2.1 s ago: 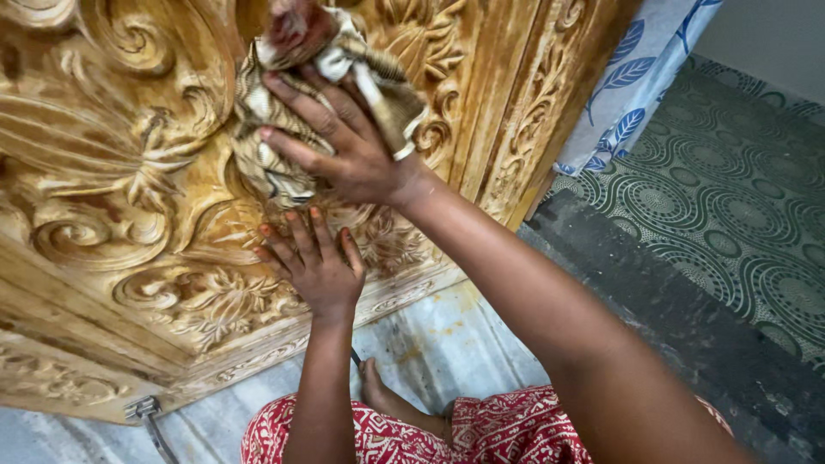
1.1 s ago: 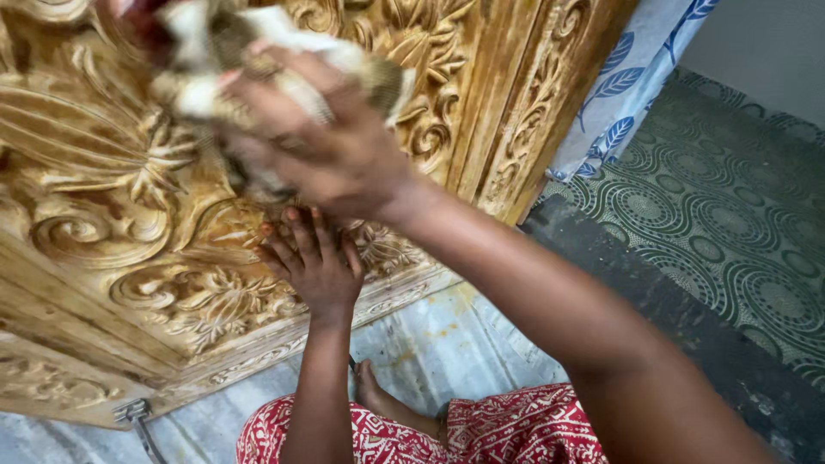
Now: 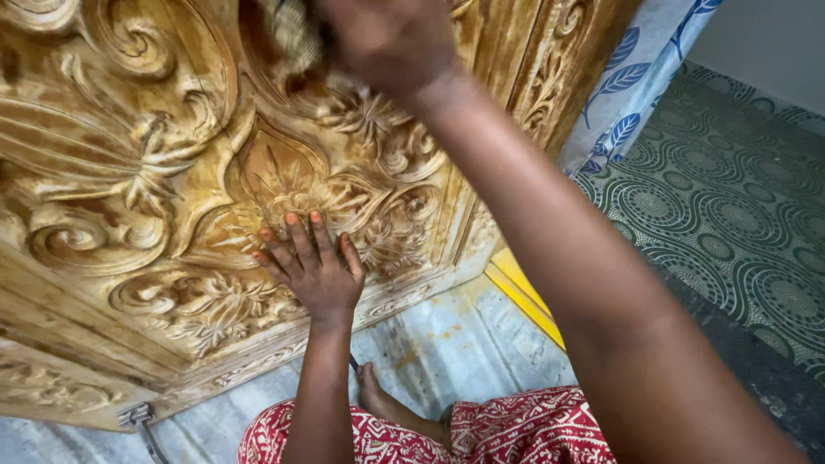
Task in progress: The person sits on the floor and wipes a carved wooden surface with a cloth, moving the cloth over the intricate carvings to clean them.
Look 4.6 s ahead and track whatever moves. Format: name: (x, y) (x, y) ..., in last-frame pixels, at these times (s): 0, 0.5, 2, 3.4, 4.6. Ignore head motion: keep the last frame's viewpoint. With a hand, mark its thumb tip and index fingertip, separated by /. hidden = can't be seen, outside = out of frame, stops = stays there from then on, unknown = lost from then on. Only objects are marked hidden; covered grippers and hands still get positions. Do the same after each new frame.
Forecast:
patterned beige and white cloth: (375, 48) (480, 13) hidden (414, 35) (412, 42)

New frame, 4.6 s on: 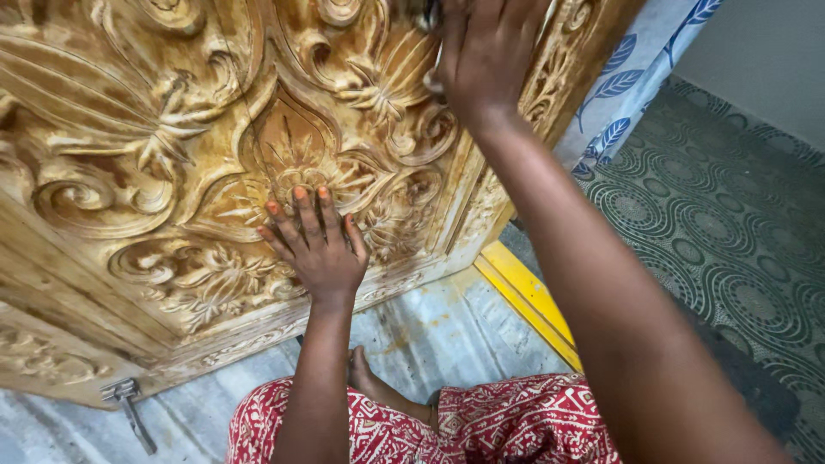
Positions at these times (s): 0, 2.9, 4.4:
patterned beige and white cloth: (433, 26) (391, 44) (413, 89)
right hand: (452, 1)/outside (360, 87)/(381, 60) (405, 105)/(422, 78)

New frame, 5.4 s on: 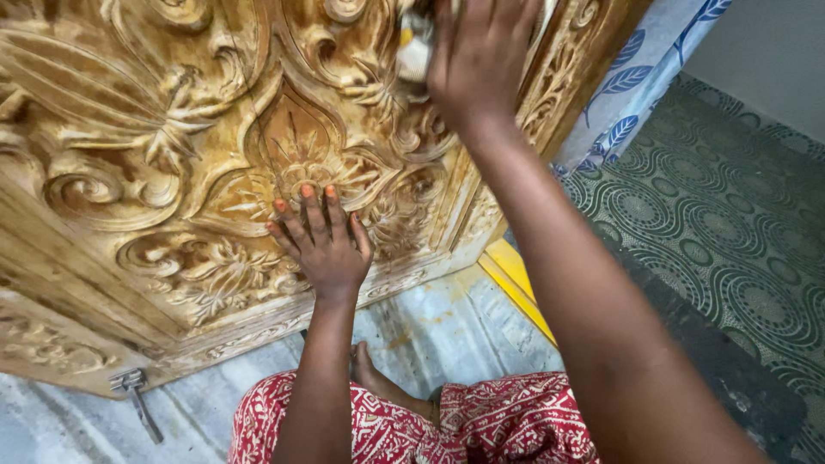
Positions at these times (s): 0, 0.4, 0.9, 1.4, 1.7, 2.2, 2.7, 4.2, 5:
patterned beige and white cloth: (430, 111) (434, 120) (448, 88) (434, 58) (449, 141) (452, 72) (405, 80) (456, 59) (322, 98)

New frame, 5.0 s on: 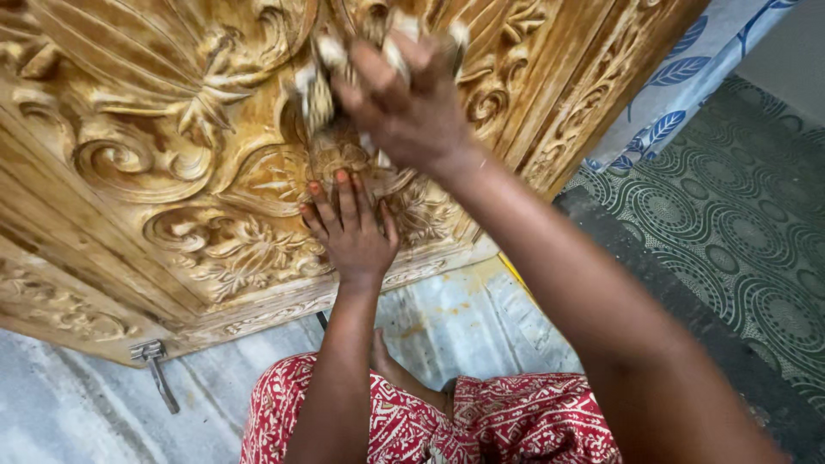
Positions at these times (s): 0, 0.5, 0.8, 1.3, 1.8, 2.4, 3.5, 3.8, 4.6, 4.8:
patterned beige and white cloth: (361, 71) (477, 33) (489, 100) (436, 97) (512, 41) (452, 143) (555, 8) outside (539, 35) (554, 39)
right hand: (370, 80)/(342, 70) (521, 28)/outside (497, 115)/(499, 98) (437, 102)/(441, 91) (551, 15)/outside (446, 162)/(450, 136) outside (494, 4)/outside (559, 1)/outside (534, 64)/(565, 39)

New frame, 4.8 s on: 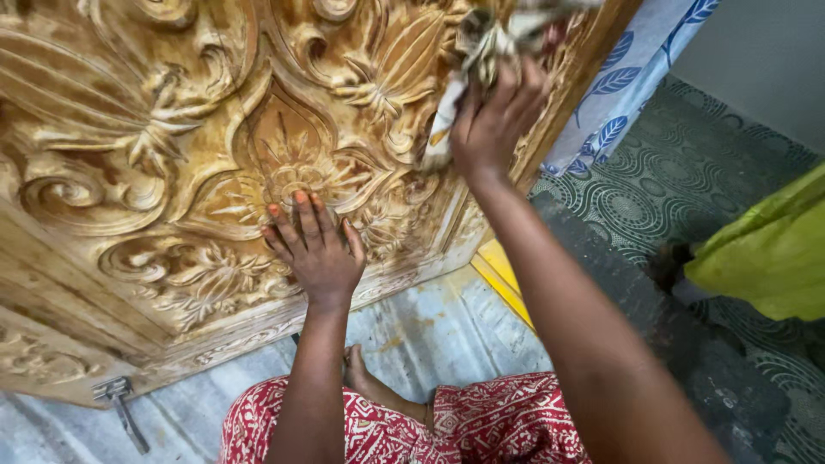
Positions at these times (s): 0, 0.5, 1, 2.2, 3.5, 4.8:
patterned beige and white cloth: (490, 58) (458, 144) (388, 38) (383, 35) hidden (409, 141)
left hand: (344, 222)/(312, 194) (343, 223)/(313, 195) (342, 223)/(309, 195) (341, 224)/(309, 195) (342, 225)/(309, 197) (444, 172)/(450, 135)
right hand: (475, 81)/(500, 58) (442, 161)/(461, 137) (400, 20)/outside (366, 17)/outside unknown

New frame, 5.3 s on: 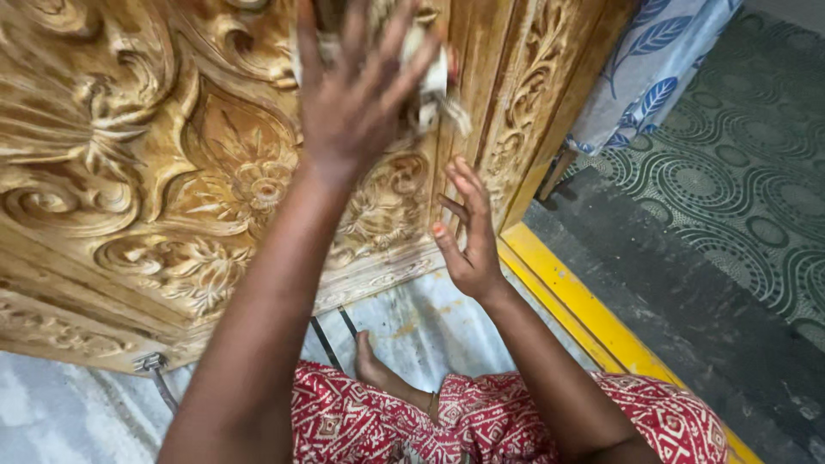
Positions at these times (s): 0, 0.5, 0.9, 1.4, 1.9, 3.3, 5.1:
patterned beige and white cloth: (393, 64) (396, 23) (400, 136) (410, 28) (379, 19) (392, 18) hidden
left hand: (366, 57)/(422, 25) (353, 23)/outside (405, 181)/(430, 160) (372, 62)/(403, 55) (389, 35)/(416, 9) (422, 56)/(437, 16) unknown
right hand: (435, 224)/(458, 176) (460, 213)/(491, 161) (500, 201)/(538, 146) (499, 198)/(531, 147) (482, 205)/(510, 155) (473, 206)/(495, 157) (460, 209)/(479, 165)

